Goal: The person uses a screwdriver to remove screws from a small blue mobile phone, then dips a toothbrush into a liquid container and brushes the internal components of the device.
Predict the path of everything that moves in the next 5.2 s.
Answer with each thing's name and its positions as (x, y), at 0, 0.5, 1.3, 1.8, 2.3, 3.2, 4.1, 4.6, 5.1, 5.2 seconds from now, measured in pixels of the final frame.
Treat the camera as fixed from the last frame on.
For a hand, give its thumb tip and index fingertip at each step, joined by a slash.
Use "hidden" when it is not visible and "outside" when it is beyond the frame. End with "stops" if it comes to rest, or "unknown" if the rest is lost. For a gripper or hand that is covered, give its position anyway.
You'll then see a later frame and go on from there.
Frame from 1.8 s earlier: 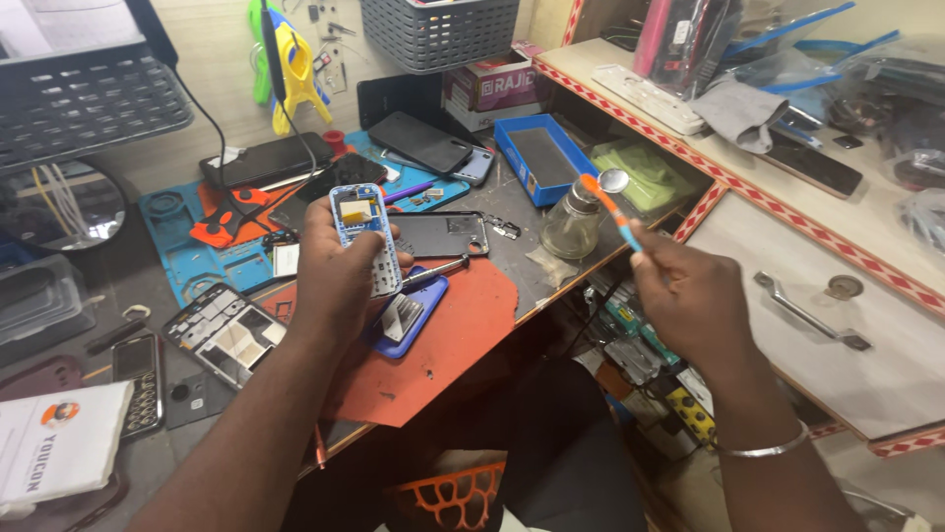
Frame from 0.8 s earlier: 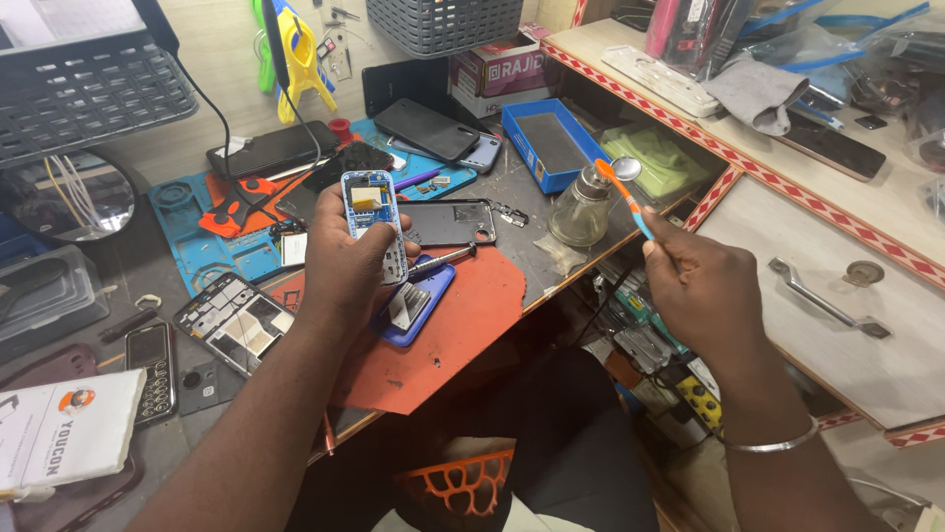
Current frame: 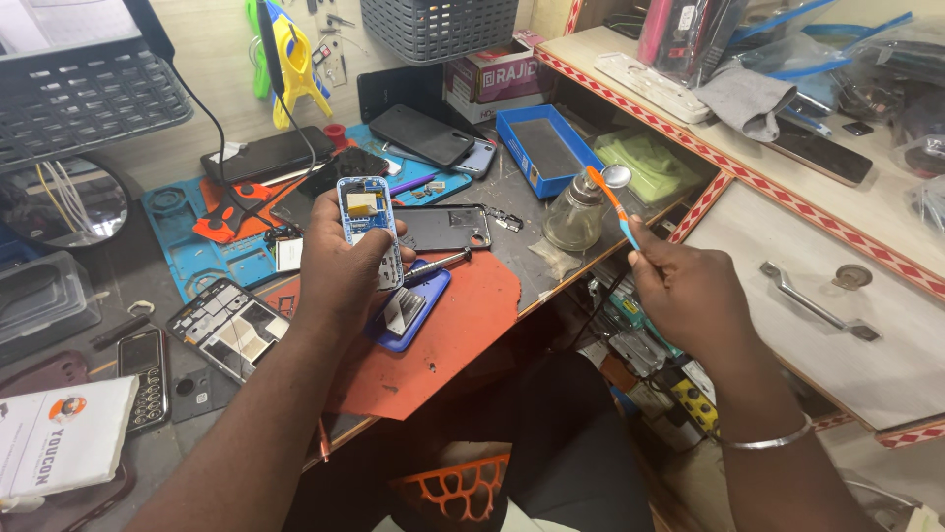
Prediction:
opened blue keypad phone body: (371, 233) (370, 230) (369, 232) (369, 232) (382, 238) (447, 281) (411, 292) stops
orange and blue toothbrush: (626, 228) (623, 225) (644, 209) (627, 225) (669, 169) (580, 148) (548, 216) (530, 193) (561, 196) (554, 182)
small glass bottle: (573, 220) (573, 220) (573, 220) (573, 220) (573, 220) (544, 242) (537, 258) stops
metal flip-top bottle cap: (588, 185) (588, 185) (588, 185) (588, 185) (588, 185) (570, 192) (540, 213) stops
left hand: (386, 231)/(370, 193) (386, 229)/(370, 193) (385, 230)/(369, 193) (387, 228)/(372, 194) (397, 239)/(376, 198) (466, 274)/(445, 222) (548, 268)/(516, 241) stops
right hand: (638, 251)/(636, 213) (633, 251)/(629, 212) (647, 238)/(649, 201) (635, 247)/(632, 212) (612, 199)/(653, 178) (545, 202)/(590, 148) (526, 234)/(536, 156) (514, 233)/(557, 154) (521, 239)/(528, 152) (525, 238)/(532, 146)

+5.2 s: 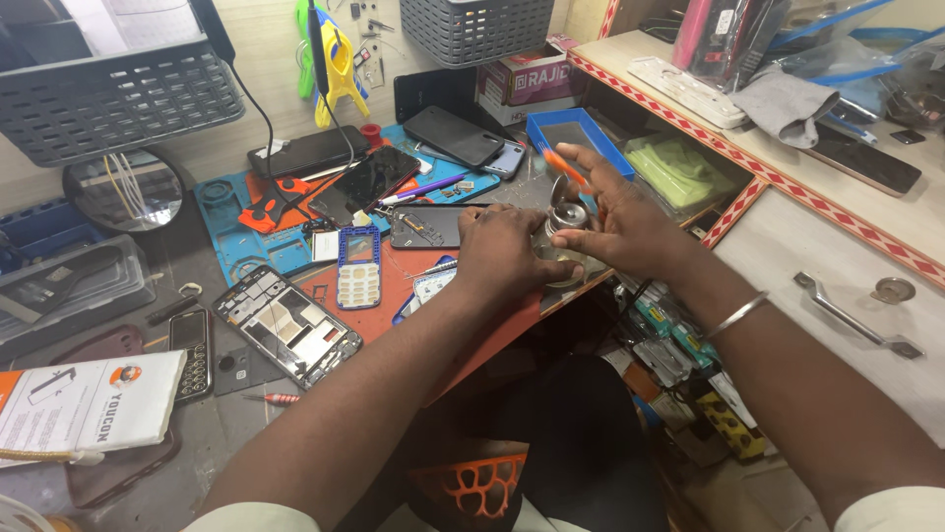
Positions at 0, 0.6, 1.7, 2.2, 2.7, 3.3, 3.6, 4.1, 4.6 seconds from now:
orange and blue toothbrush: (583, 183) (583, 196) (615, 175) (633, 178) (658, 221) (593, 222) (593, 221) (598, 225) (607, 237)
small glass bottle: (561, 257) (553, 251) (563, 250) (556, 230) (548, 218) (557, 223) (553, 222) (557, 223) (581, 252)
metal flip-top bottle cap: (569, 219) (569, 217) (604, 202) (587, 211) stops
left hand: (577, 275)/(543, 238) (577, 275)/(551, 239) (580, 276)/(549, 229) (570, 254)/(547, 196) (555, 239)/(548, 173) (555, 245)/(562, 181) (554, 243)/(554, 182) (563, 246)/(557, 184) (588, 279)/(572, 216)
right hand: (552, 238)/(563, 148) (566, 248)/(571, 150) (599, 204)/(620, 176) (663, 208)/(658, 178) (691, 244)/(688, 224) (617, 236)/(614, 213) (623, 234)/(618, 210) (660, 242)/(632, 233) (665, 241)/(638, 234)

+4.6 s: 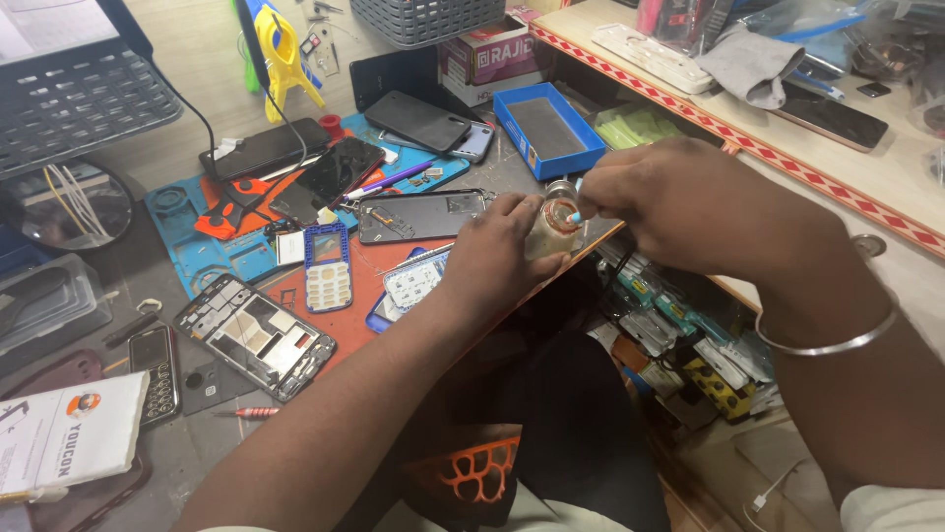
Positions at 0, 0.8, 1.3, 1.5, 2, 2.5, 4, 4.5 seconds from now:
opened blue keypad phone body: (419, 278) (419, 278) (399, 289) (383, 293) (374, 292) (374, 296) (338, 285) (341, 283)
orange and blue toothbrush: (574, 217) (661, 151) (505, 303) (481, 303) (472, 301) (456, 300) (480, 288) (492, 287)
small glass bottle: (554, 233) (534, 223) stops
left hand: (562, 261)/(541, 197) (498, 217)/(456, 182) (421, 307)/(391, 265) (421, 309)/(393, 268) (422, 308)/(394, 269) (423, 305)/(396, 266) (432, 266)/(408, 230) (435, 268)/(409, 233)
right hand: (633, 217)/(606, 211) (703, 152)/(722, 145) (530, 325)/(531, 302) (503, 329)/(497, 307) (496, 334)/(486, 316) (472, 333)/(468, 317) (495, 326)/(499, 300) (506, 320)/(509, 298)

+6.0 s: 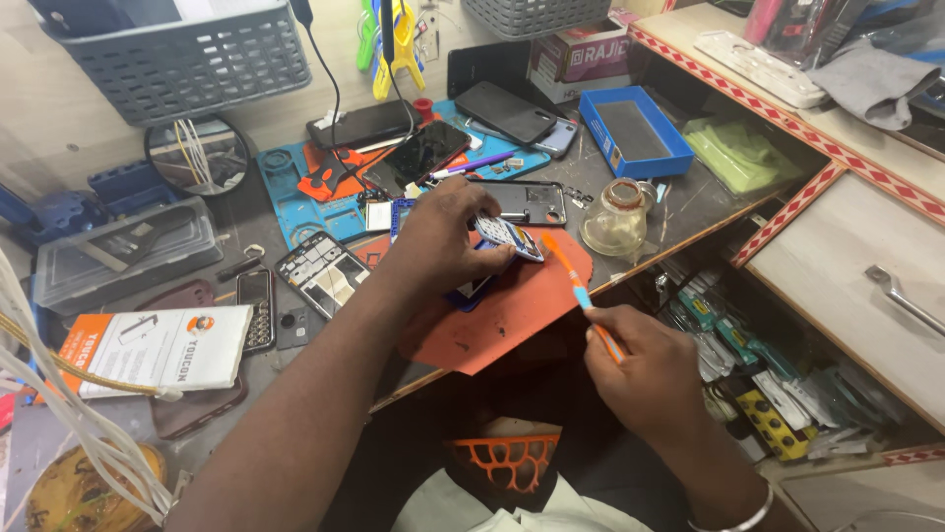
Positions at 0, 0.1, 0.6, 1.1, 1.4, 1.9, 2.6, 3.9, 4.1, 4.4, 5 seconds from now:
orange and blue toothbrush: (582, 297) (572, 304) (580, 299) (572, 284) (558, 290) (547, 293) (538, 275) (547, 296) (530, 272) (541, 306) (532, 279)
left hand: (505, 255)/(489, 215) (505, 253)/(489, 213) (505, 256)/(493, 215) (504, 265)/(496, 217) (504, 262)/(494, 210) (505, 259)/(492, 208) (504, 263)/(496, 213) (500, 259)/(490, 207) (497, 260)/(489, 204) (489, 262)/(489, 210) (489, 268)/(486, 216)
right hand: (590, 334)/(593, 312) (586, 342)/(587, 318) (590, 340)/(590, 318) (576, 327)/(579, 305) (569, 326)/(571, 308) (555, 331)/(556, 310) (546, 317)/(548, 297) (553, 335)/(555, 309) (538, 314)/(542, 291) (554, 345)/(553, 324) (544, 316)/(543, 298)

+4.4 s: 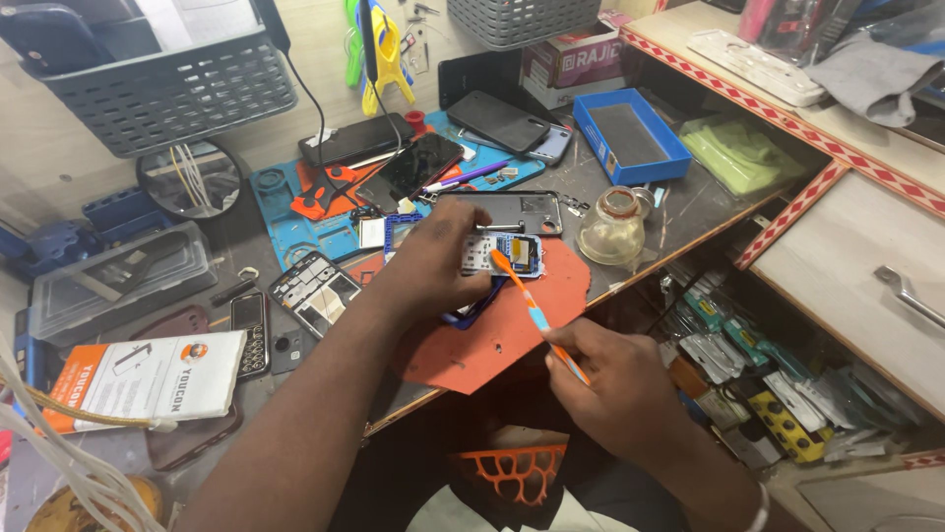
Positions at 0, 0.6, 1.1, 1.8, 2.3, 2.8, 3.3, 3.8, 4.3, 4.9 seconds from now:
orange and blue toothbrush: (537, 318) (528, 291) (531, 308) (534, 300) (540, 298) (538, 294) (521, 292) (509, 319) (547, 332) (537, 336)
left hand: (485, 275)/(482, 223) (485, 282)/(480, 229) (484, 291)/(478, 244) (485, 293)/(478, 243) (485, 288)/(479, 241) (487, 295)/(478, 241) (487, 300)/(465, 189) (488, 295)/(479, 222) (486, 292)/(478, 244) (487, 290)/(479, 242)
right hand: (552, 358)/(551, 336) (542, 328)/(540, 310) (542, 341)/(543, 325) (544, 336)/(546, 319) (552, 339)/(553, 323) (546, 337)/(544, 317) (534, 326)/(532, 307) (532, 355)/(531, 336) (560, 374)/(558, 351) (557, 369)/(556, 347)

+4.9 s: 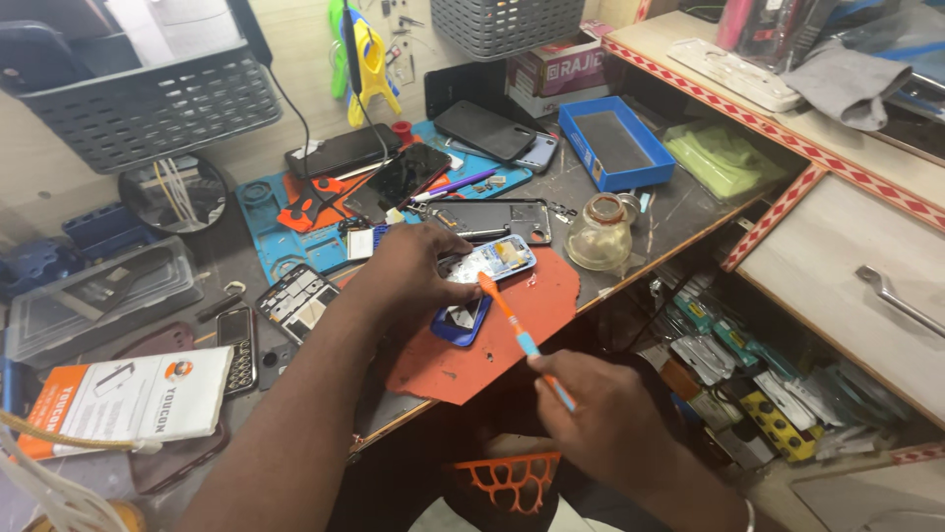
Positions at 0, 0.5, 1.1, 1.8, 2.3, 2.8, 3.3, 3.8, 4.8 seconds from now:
opened blue keypad phone body: (489, 265) (488, 264) (487, 262) (480, 262) (467, 225) (463, 234) (468, 236) (406, 192) (470, 280)
orange and blue toothbrush: (526, 343) (516, 314) (514, 319) (545, 311) (533, 306) (533, 307) (525, 319) (557, 285) (525, 223)
left hand: (475, 297)/(466, 248) (474, 303)/(462, 249) (476, 303)/(463, 250) (476, 264)/(464, 249) (457, 240)/(465, 226) (452, 233)/(461, 236) (455, 236)/(461, 240) (399, 199)/(415, 192) (473, 275)/(451, 260)
right hand: (547, 375)/(545, 353) (531, 345)/(530, 327) (537, 350)/(534, 332) (556, 353)/(558, 332) (545, 345)/(535, 301) (554, 340)/(539, 302) (552, 346)/(535, 313) (567, 312)/(562, 271) (529, 260)/(530, 240)

